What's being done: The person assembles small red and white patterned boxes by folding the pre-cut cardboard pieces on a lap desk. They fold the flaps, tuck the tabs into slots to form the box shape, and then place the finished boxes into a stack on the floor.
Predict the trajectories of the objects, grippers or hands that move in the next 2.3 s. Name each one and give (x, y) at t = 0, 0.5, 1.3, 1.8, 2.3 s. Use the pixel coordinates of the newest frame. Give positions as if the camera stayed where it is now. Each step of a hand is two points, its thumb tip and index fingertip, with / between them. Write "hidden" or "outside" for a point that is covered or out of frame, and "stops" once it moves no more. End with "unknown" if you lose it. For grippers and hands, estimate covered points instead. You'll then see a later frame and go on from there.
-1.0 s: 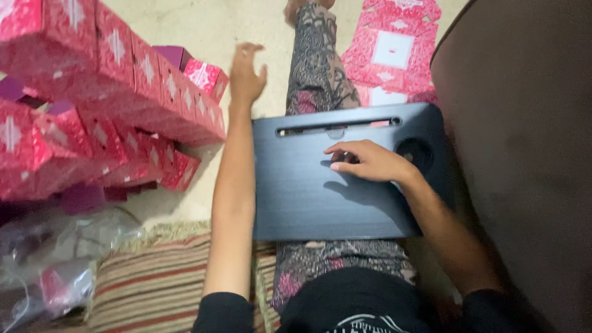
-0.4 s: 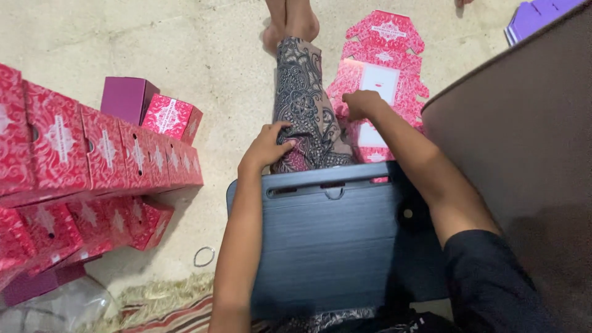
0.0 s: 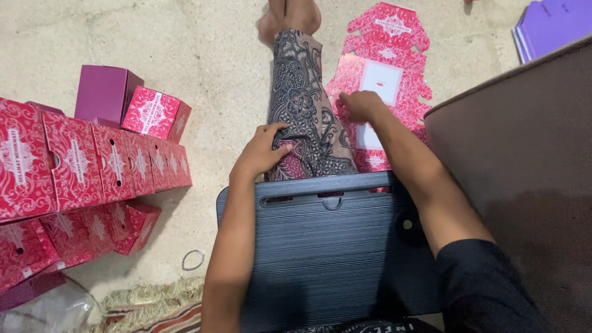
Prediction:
flat red and white patterned cardboard box blank: (380, 83) (383, 77) (435, 105) (353, 205) (333, 233)
left hand: (292, 147)/(289, 128) (291, 146)/(289, 126) (290, 124)/(284, 106) (311, 124)/(300, 106) (336, 151)/(323, 142)
right hand: (350, 119)/(339, 99) (357, 80)/(359, 82) (521, 155)/(526, 117) (402, 295)/(398, 311) (421, 280)/(442, 297)

